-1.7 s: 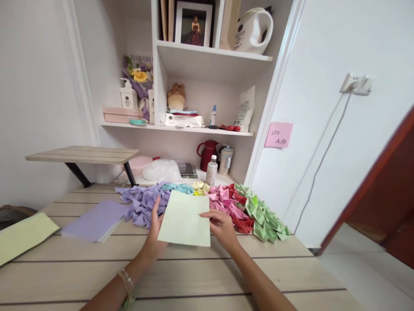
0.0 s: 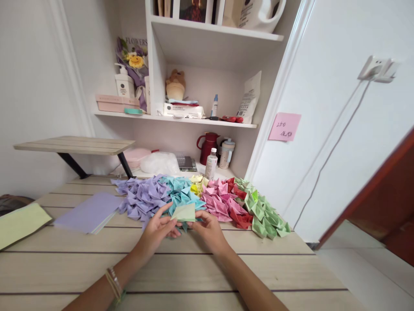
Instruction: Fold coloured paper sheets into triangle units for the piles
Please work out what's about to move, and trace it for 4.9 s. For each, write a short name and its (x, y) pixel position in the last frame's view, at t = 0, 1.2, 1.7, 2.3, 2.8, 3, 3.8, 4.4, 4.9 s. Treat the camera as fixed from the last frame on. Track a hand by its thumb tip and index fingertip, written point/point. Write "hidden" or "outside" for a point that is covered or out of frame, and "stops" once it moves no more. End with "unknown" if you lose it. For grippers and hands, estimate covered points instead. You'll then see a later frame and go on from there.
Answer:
light green paper sheet: (184, 213) (181, 212) (186, 221) (185, 223) (185, 223) (185, 221) (176, 236) (182, 224) (179, 219)
left hand: (177, 220)/(176, 207) (175, 220)/(171, 205) (178, 222)/(179, 224) (177, 221)/(178, 222) (177, 221)/(179, 223) (177, 220)/(178, 222) (175, 220)/(172, 219) (177, 227)/(177, 217) (177, 221)/(177, 216)
right hand: (189, 224)/(190, 221) (192, 220)/(194, 208) (192, 218)/(190, 218) (192, 218)/(189, 216) (191, 218)/(188, 217) (190, 222)/(190, 213) (186, 233)/(187, 231) (189, 227)/(188, 217) (185, 229)/(182, 221)

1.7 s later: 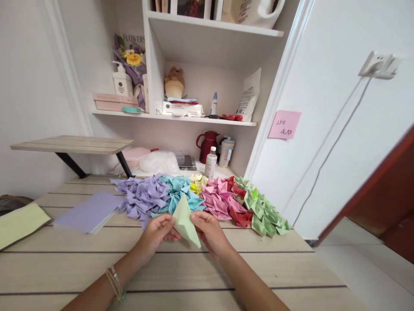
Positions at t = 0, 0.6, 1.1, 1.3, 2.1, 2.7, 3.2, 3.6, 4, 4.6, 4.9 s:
light green paper sheet: (185, 221) (184, 223) (184, 223) (184, 221) (175, 236) (181, 224) (178, 219) (179, 222) (184, 223) (182, 228) (182, 225)
left hand: (177, 221)/(178, 224) (176, 221)/(178, 222) (176, 221)/(178, 223) (176, 220)/(178, 222) (174, 220)/(171, 219) (176, 227)/(176, 217) (176, 221)/(176, 216) (177, 226)/(180, 214) (177, 230)/(180, 223) (177, 222)/(178, 220) (177, 223)/(176, 218)
right hand: (191, 218)/(189, 218) (191, 217)/(189, 215) (190, 218)/(188, 217) (189, 221)/(189, 213) (186, 233)/(186, 231) (188, 227)/(187, 217) (184, 229)/(182, 221) (188, 224)/(184, 219) (190, 224)/(186, 214) (189, 219)/(187, 216) (188, 222)/(189, 216)

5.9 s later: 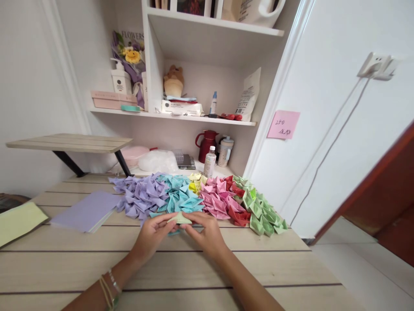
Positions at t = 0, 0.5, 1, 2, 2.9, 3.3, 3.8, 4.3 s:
light green paper sheet: (180, 219) (178, 220) (181, 230) (183, 220) (169, 225) (250, 228) (262, 227) (279, 245)
left hand: (177, 223)/(179, 214) (177, 224)/(180, 211) (179, 227)/(182, 228) (177, 221)/(180, 218) (173, 220)/(173, 213) (177, 219)/(180, 218) (188, 240)/(188, 226) (189, 244)/(192, 239)
right hand: (185, 226)/(181, 214) (184, 228)/(177, 216) (185, 224)/(182, 222) (191, 224)/(187, 223) (184, 229)/(181, 227) (268, 253)/(262, 248) (256, 236)/(252, 218) (45, 240)/(33, 238)

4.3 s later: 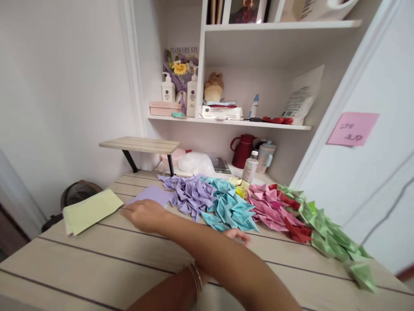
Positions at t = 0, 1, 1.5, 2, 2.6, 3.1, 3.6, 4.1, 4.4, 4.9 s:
pale yellow paper sheet: (92, 210) (98, 215) (238, 232) (249, 214) (244, 204) (243, 204) (245, 207) (241, 207) (244, 213) (246, 218)
right hand: (131, 220)/(122, 217) (116, 209)/(118, 210) (251, 223)/(249, 217) (256, 223)/(252, 216) (244, 224)/(241, 208) (248, 222)/(246, 219) (247, 222)/(243, 216) (250, 224)/(248, 222) (250, 221)/(246, 207) (250, 224)/(245, 216)

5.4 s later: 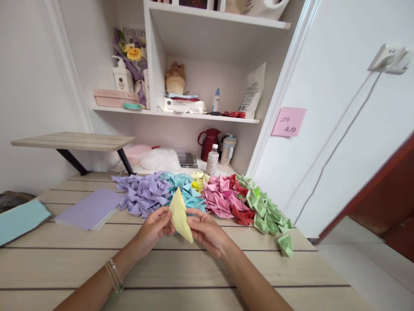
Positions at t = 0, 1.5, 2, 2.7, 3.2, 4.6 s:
pale yellow paper sheet: (180, 215) (181, 220) (182, 220) (175, 234) (183, 221) (180, 213)
left hand: (174, 215)/(175, 214) (176, 220)/(176, 221) (174, 216)/(174, 218) (176, 218)/(176, 214) (176, 218)/(175, 216) (172, 213)/(171, 206)
right hand: (189, 223)/(187, 213) (187, 223)/(182, 211) (185, 221)/(187, 211) (185, 232)/(182, 226) (192, 213)/(193, 213) (193, 217)/(187, 209)

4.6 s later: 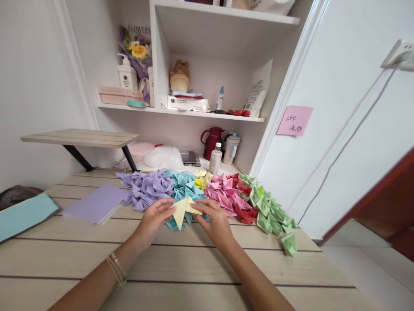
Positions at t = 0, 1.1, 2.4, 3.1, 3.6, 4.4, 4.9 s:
pale yellow paper sheet: (183, 210) (181, 208) (184, 215) (184, 218) (184, 214) (188, 214) (185, 223)
left hand: (176, 209)/(175, 203) (178, 211)/(176, 203) (183, 219)/(179, 209) (178, 214)/(179, 216) (182, 220)/(183, 210) (183, 219)/(184, 215) (183, 221)/(186, 217)
right hand: (197, 214)/(191, 206) (191, 221)/(186, 215) (192, 220)/(187, 204) (191, 216)/(190, 216) (188, 221)/(187, 212) (195, 216)/(190, 212) (190, 220)/(187, 218)

